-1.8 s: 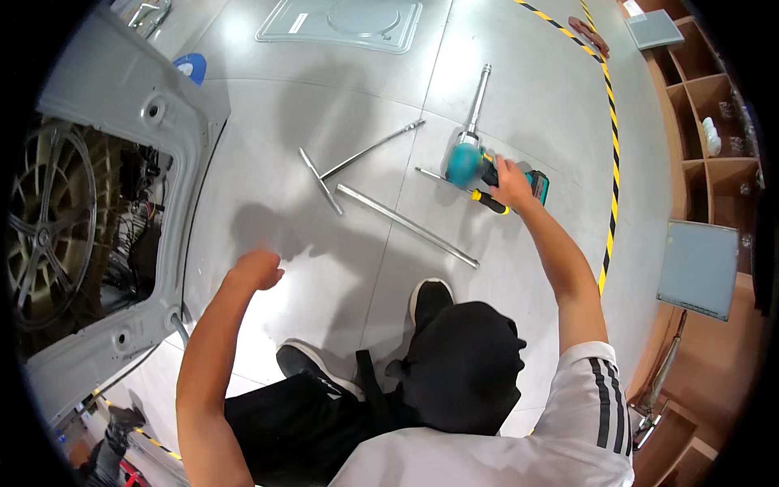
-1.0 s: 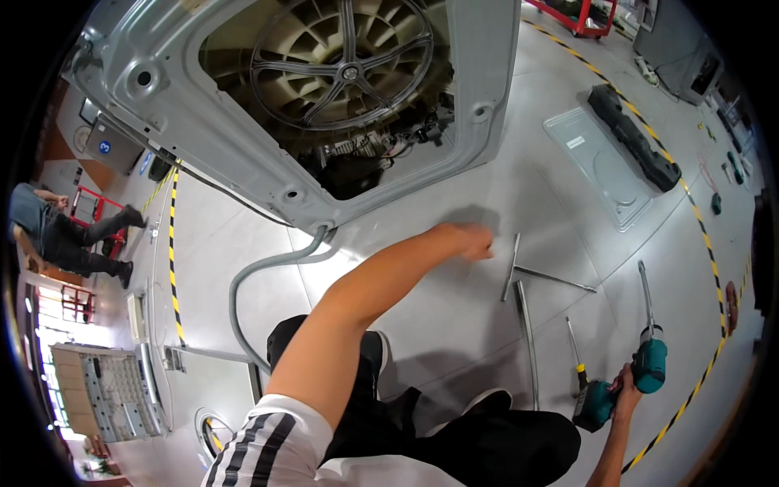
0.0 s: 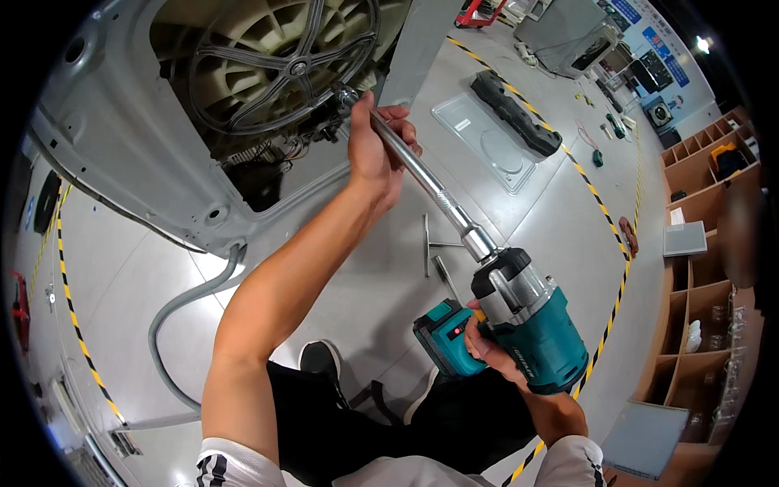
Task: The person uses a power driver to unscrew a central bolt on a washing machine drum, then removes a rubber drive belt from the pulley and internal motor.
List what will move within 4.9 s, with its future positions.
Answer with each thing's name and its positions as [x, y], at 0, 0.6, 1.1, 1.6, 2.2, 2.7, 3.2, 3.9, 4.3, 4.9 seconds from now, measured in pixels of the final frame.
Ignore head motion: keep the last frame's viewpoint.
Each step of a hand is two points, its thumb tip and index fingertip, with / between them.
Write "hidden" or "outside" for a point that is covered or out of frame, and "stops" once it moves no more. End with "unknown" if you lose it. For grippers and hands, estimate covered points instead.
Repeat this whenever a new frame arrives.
teal cordless impact driver with socket extension: [521, 304] [565, 305] [578, 301] [568, 304] [572, 296] [570, 288] [546, 296] [484, 308] [483, 304] [465, 319]
left hand: [364, 92]/[405, 111] [394, 108]/[440, 134] [422, 119]/[451, 144] [444, 128]/[468, 158] [541, 328]/[552, 303] [537, 316]/[552, 296] [507, 284]/[532, 263] [428, 290]/[465, 257] [429, 292]/[466, 257] [408, 300]/[455, 264]
right hand: [470, 337]/[476, 302] [515, 338]/[515, 309] [532, 338]/[532, 309] [520, 343]/[523, 302] [521, 334]/[517, 322] [525, 333]/[511, 316] [494, 328]/[494, 318] [435, 342]/[435, 311] [444, 314]/[435, 316] [439, 311]/[421, 330]

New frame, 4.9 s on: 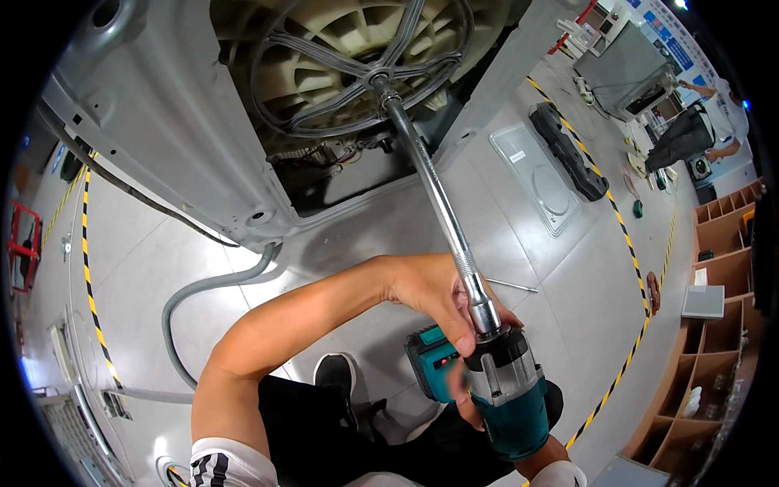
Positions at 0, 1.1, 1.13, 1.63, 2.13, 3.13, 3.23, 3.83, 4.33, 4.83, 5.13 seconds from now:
right hand: [482, 367]/[458, 379] [484, 371]/[458, 374] [484, 372]/[458, 375] [462, 382]/[462, 363] [457, 386]/[459, 361] [477, 377]/[457, 370] [474, 376]/[457, 367] [457, 384]/[459, 358] [469, 374]/[460, 364] [467, 381]/[456, 372] [480, 373]/[459, 371]

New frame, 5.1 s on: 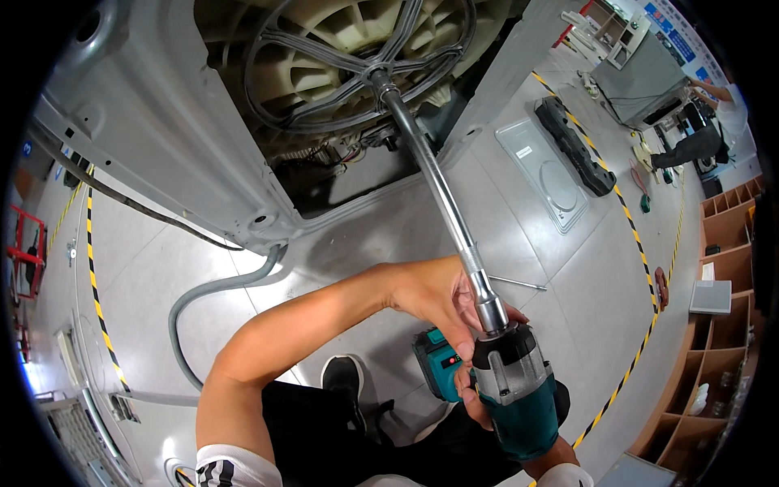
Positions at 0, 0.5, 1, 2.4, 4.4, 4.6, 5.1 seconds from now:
teal cordless impact driver with socket extension: [514, 379] [515, 375] [510, 377] [541, 372] [567, 364] stops
five-spoke metal drum pulley: [377, 74] [377, 74] [377, 74] [377, 74] [375, 72] [388, 73] [398, 70]
left hand: [463, 363]/[512, 320] [464, 360]/[513, 317] [457, 358]/[509, 320] [445, 153]/[473, 189] [328, 64]/[325, 78] [366, 65]/[353, 69] [431, 83]/[360, 37]
right hand: [489, 377]/[468, 375] [488, 376]/[464, 373] [470, 382]/[468, 367] [484, 378]/[487, 365] [523, 388]/[526, 380] [535, 394]/[535, 378] [547, 390]/[528, 369]

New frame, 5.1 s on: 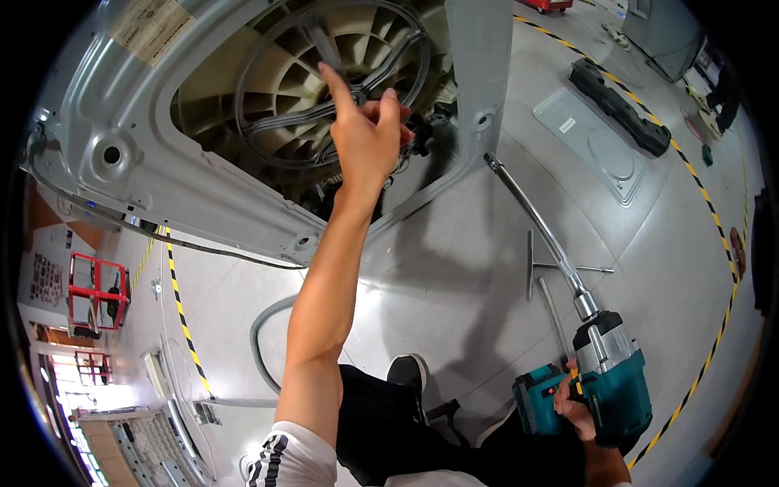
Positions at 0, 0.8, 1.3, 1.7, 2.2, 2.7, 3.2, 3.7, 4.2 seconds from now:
teal cordless impact driver with socket extension: [609, 362] [611, 354] [691, 327] [656, 334] [640, 349] [635, 325] stops
left hand: [393, 94]/[323, 77] [423, 116]/[391, 72] [460, 208]/[461, 187] [460, 231]/[458, 214] [426, 248]/[419, 235] [416, 254]/[410, 242] [401, 261]/[395, 253] [333, 371]/[331, 370] [403, 481]/[397, 481]
right hand: [585, 391]/[571, 366] [586, 390]/[572, 365] [653, 365]/[658, 313] [647, 357]/[662, 330] [637, 366]/[652, 348] [632, 343]/[647, 325] [633, 342]/[645, 324] [595, 284]/[595, 265] [533, 278]/[536, 246]

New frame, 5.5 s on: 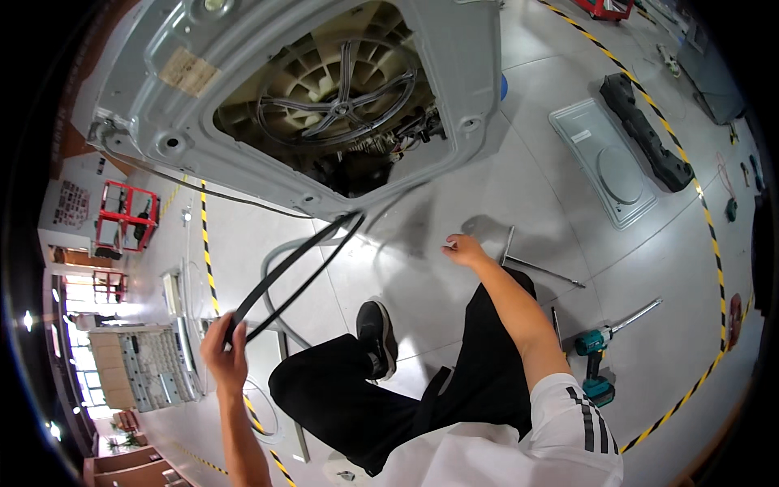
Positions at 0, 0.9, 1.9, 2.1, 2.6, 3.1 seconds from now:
black rubber drive belt: [296, 275] [372, 244] [362, 125] [355, 131] [385, 139] [375, 129]
left hand: [239, 325]/[232, 316] [290, 252]/[292, 235] [277, 146]/[272, 124] [283, 155]/[267, 136] [321, 153]/[319, 138] [306, 141]/[304, 122]
right hand: [441, 249]/[449, 240] [452, 244]/[466, 259] [426, 142]/[430, 147] [433, 144]/[439, 145] [436, 139]/[444, 142] [436, 138]/[438, 141]

